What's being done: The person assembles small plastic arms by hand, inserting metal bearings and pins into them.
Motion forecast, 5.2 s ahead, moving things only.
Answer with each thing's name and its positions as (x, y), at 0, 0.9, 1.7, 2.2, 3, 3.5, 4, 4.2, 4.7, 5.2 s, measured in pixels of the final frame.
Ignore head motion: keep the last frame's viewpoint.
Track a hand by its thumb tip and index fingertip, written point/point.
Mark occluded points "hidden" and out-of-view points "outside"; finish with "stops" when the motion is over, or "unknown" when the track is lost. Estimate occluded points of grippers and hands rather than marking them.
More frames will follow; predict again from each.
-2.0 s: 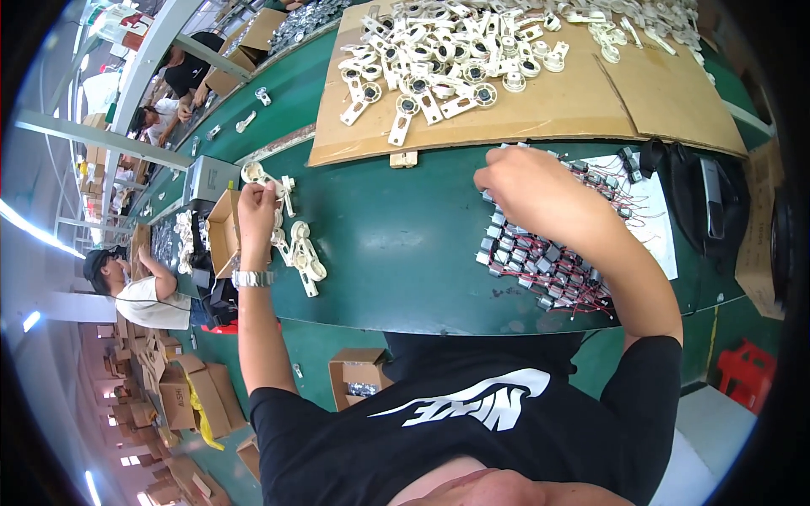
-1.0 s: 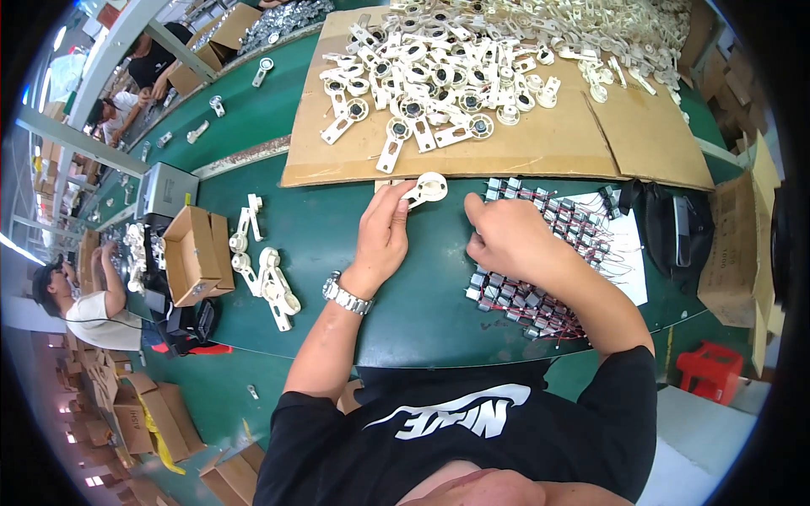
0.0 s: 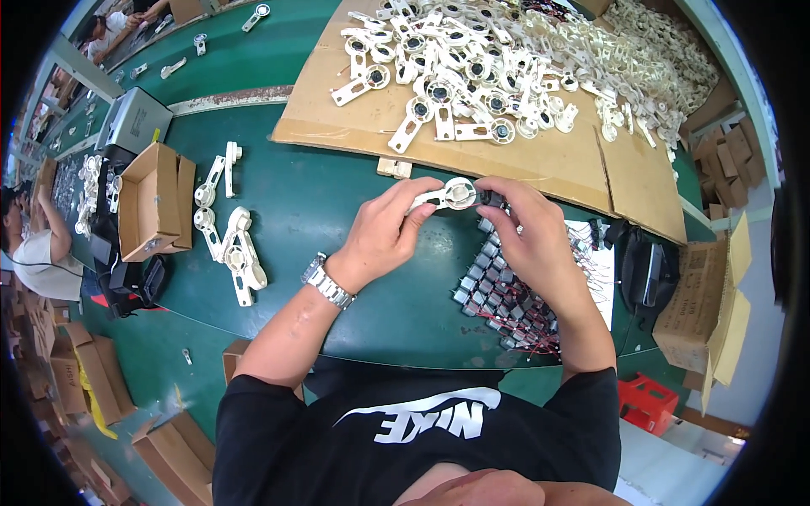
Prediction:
white plastic arm: (445, 196) (430, 212) (430, 219) (436, 226) (436, 223) (436, 224) (436, 221) (403, 206) (392, 137) (377, 51)
small metal motor with wires: (489, 200) (455, 214) (454, 217) (455, 224) (453, 223) (452, 221) (455, 221) (422, 201) (395, 130) (360, 46)
left hand: (429, 205)/(436, 185) (442, 217)/(432, 182) (444, 222)/(439, 192) (452, 232)/(449, 202) (453, 217)/(450, 211) (454, 218)/(450, 211) (446, 209)/(446, 204) (405, 178)/(408, 175) (293, 140)/(289, 130) (262, 262)/(238, 266)
right hand: (486, 209)/(483, 182) (477, 219)/(471, 201) (474, 222)/(466, 193) (478, 223)/(466, 202) (475, 214)/(466, 199) (472, 218)/(468, 194) (469, 213)/(468, 189) (476, 216)/(473, 191) (486, 232)/(481, 215) (498, 239)/(497, 224)

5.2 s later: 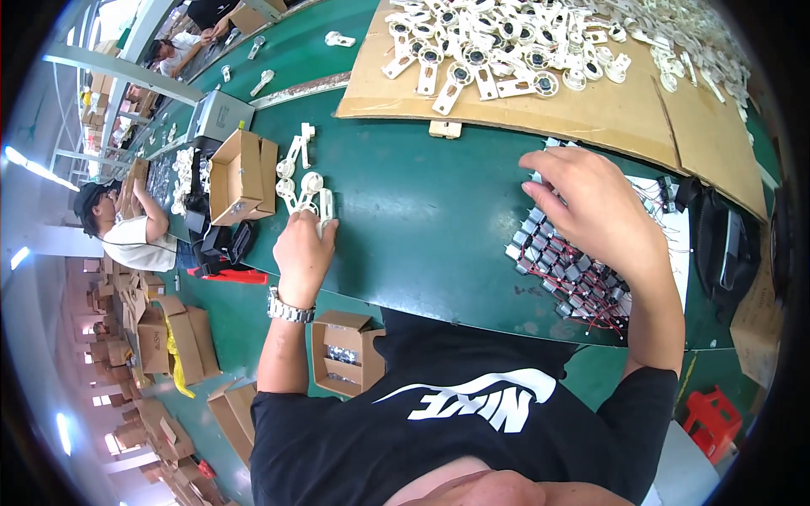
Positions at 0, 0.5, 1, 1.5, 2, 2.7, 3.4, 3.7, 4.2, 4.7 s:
white plastic arm: (306, 211) (370, 173) (468, 144) (463, 146) (463, 147) (471, 154) (470, 156) (469, 155) (471, 157) (476, 158)
small metal motor with wires: hidden hidden hidden (525, 154) (517, 169) (497, 154) (493, 163) stops
left hand: (335, 223)/(314, 228) (380, 172)/(387, 165) (463, 135)/(477, 128) (456, 139)/(470, 131) (455, 140)/(466, 125) (470, 149)/(483, 136) (470, 150)/(483, 137) (469, 150)/(478, 135) (472, 152)/(479, 138) (474, 157)/(481, 142)
right hand: (537, 186)/(537, 171) (552, 184)/(546, 180) (538, 187)/(537, 173) (529, 161)/(530, 144) (519, 171)/(522, 161) (503, 158)/(505, 145) (506, 174)/(504, 154) (505, 172)/(512, 166) (502, 175)/(503, 156) (505, 167)/(509, 138)

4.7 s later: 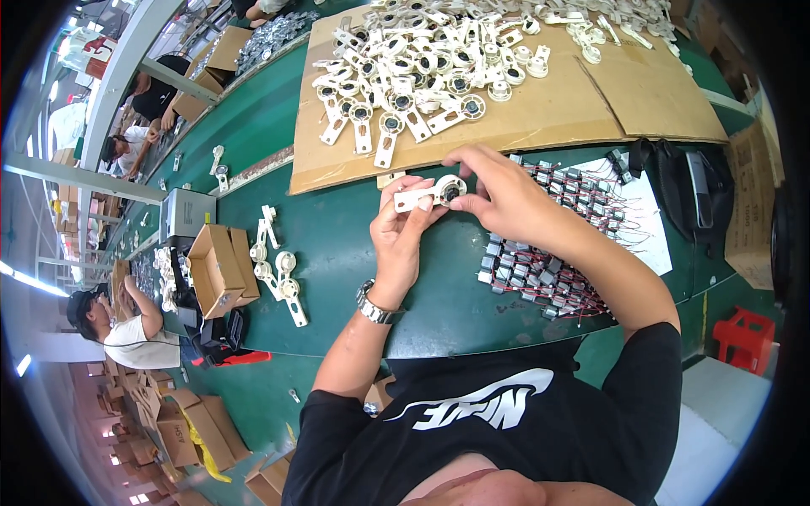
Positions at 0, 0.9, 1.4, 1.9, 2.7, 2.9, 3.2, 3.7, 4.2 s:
white plastic arm: (430, 196) (432, 200) (437, 204) (355, 161) hidden hidden hidden (223, 136) (223, 136)
small metal motor with wires: (452, 192) (454, 199) (459, 201) (372, 159) hidden hidden hidden (226, 134) (226, 134)
pile of white plastic arms: (421, 76) (421, 76) (421, 76) (421, 76) (421, 76) (421, 76) (416, 66) (399, 41) (393, 54)
left hand: (425, 201)/(428, 183) (426, 201)/(428, 180) (433, 204)/(437, 187) (358, 158)/(356, 147) (320, 252)/(269, 227) (390, 218)/(313, 172) (418, 152)/(338, 114) (403, 87)/(334, 69) (291, 216)/(273, 217)
right hand: (456, 201)/(452, 172) (454, 211)/(442, 194) (452, 205)/(439, 198) (463, 192)/(454, 178) (475, 188)/(480, 151) (477, 156)/(497, 88) (440, 140)/(474, 75) (407, 81)/(442, 41) (481, 131)/(481, 84)

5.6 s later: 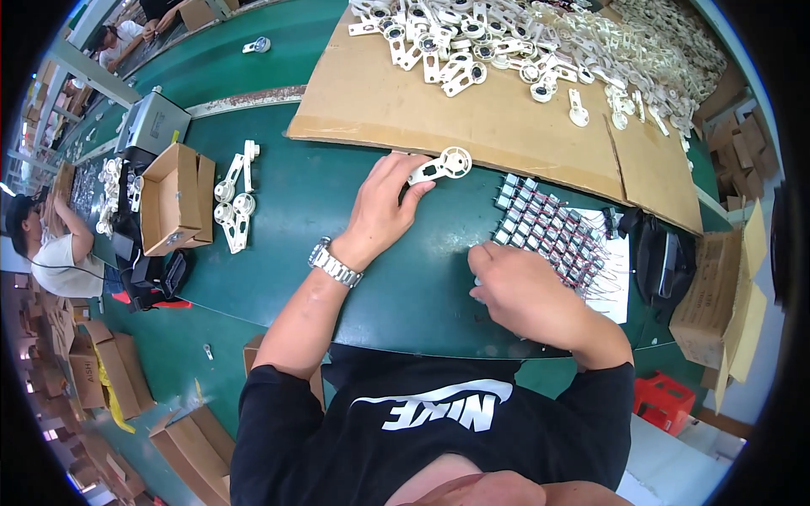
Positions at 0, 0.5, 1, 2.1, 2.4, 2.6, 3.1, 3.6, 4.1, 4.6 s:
white plastic arm: (442, 167) (456, 186) (452, 178) (463, 201) (468, 203) (466, 196) (472, 199) (472, 200) stops
small metal motor with wires: hidden (502, 183) (502, 174) (479, 197) (480, 204) (480, 195) (486, 198) (484, 196) (492, 203) (489, 204)
left hand: (429, 184)/(427, 161) (440, 200)/(441, 176) (437, 196)/(435, 171) (451, 215)/(455, 189) (456, 220)/(454, 196) (454, 214)/(451, 191) (451, 214)/(451, 195) (450, 213)/(453, 194) (457, 222)/(458, 203) (455, 218)/(455, 198)
right hand: (489, 293)/(483, 268) (502, 188)/(497, 175) (510, 175)/(502, 166) (487, 207)/(483, 190) (495, 212)/(484, 196) (496, 200)/(485, 185) (502, 202)/(490, 189) (491, 198)/(486, 178) (489, 206)/(480, 198) (487, 211)/(485, 199)

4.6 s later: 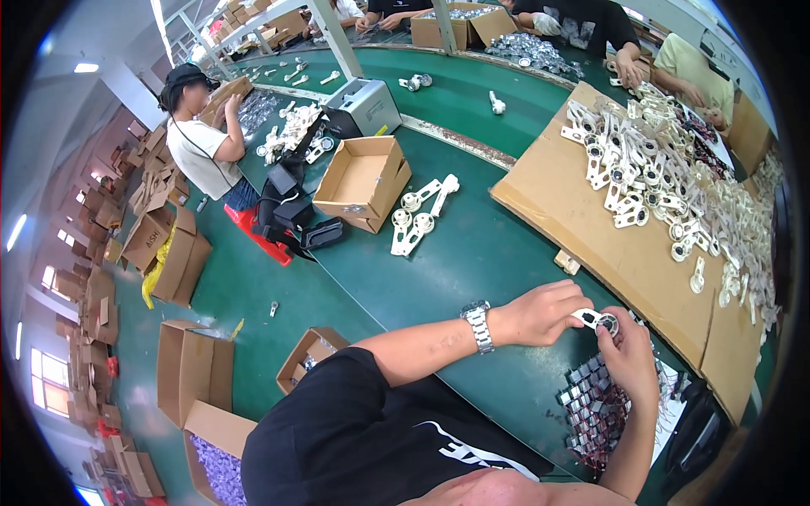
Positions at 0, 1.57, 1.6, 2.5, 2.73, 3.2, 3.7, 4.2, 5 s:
white plastic arm: (418, 230) (419, 229) (422, 228) (590, 289) (589, 292) (588, 291) (593, 297) (591, 297) (586, 289)
small metal motor with wires: hidden hidden hidden (605, 342) (622, 339) (612, 334) (628, 323) (645, 335) (601, 299)
left hand: (578, 324)/(587, 309) (406, 240)/(401, 224) (406, 238)/(401, 223) (575, 295)/(579, 276) (574, 298)/(578, 280) (573, 301)/(577, 282) (571, 302)/(577, 285) (566, 299)/(572, 286) (571, 292)/(575, 279)
right hand: (602, 330)/(604, 321) (581, 393)/(590, 362) (580, 393)/(588, 363) (602, 354)/(606, 342) (615, 344)/(615, 337) (607, 350)/(602, 326) (617, 330)/(624, 320) (652, 334)/(652, 331) (593, 304)/(607, 308)

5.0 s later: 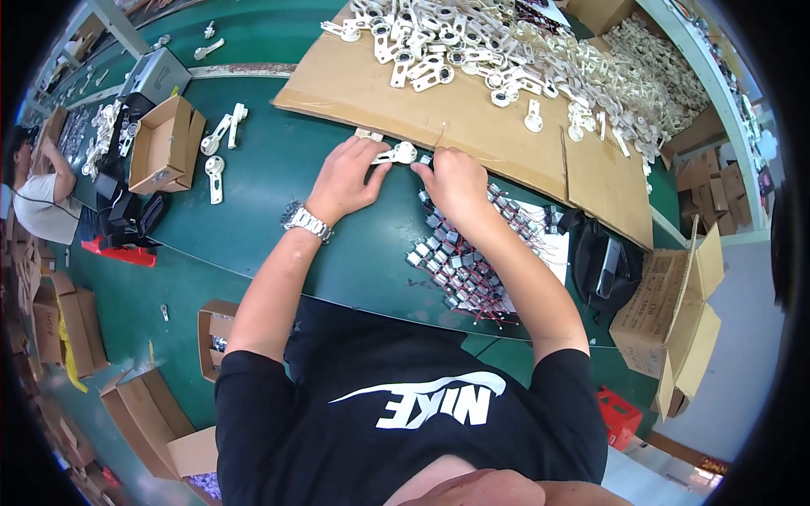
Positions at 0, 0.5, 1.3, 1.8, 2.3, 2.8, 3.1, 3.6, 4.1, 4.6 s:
white plastic arm: (396, 154) (394, 152) (397, 135) (395, 138) (407, 148) (406, 154) (405, 154) (408, 159) (413, 158) (422, 172)
small metal motor with wires: (425, 161) (447, 150) (447, 150) (439, 154) (437, 153) (427, 156) (425, 154) (426, 160) (431, 159) (442, 171)
left hand: (386, 163)/(385, 149) (389, 154)/(391, 147) (381, 129)/(387, 131) (382, 134)/(387, 134) (395, 154)/(399, 141) (398, 159)/(390, 150) (399, 156)/(389, 152) (405, 159)/(393, 156) (406, 164)/(397, 158) (415, 177)/(405, 169)
right hand: (418, 167)/(437, 167) (440, 159)/(447, 144) (447, 160)/(448, 145) (436, 165)/(437, 151) (433, 159)/(440, 152) (429, 161)/(434, 152) (427, 167)/(429, 151) (431, 172)/(427, 153) (430, 170)/(440, 151) (435, 177)/(427, 169)

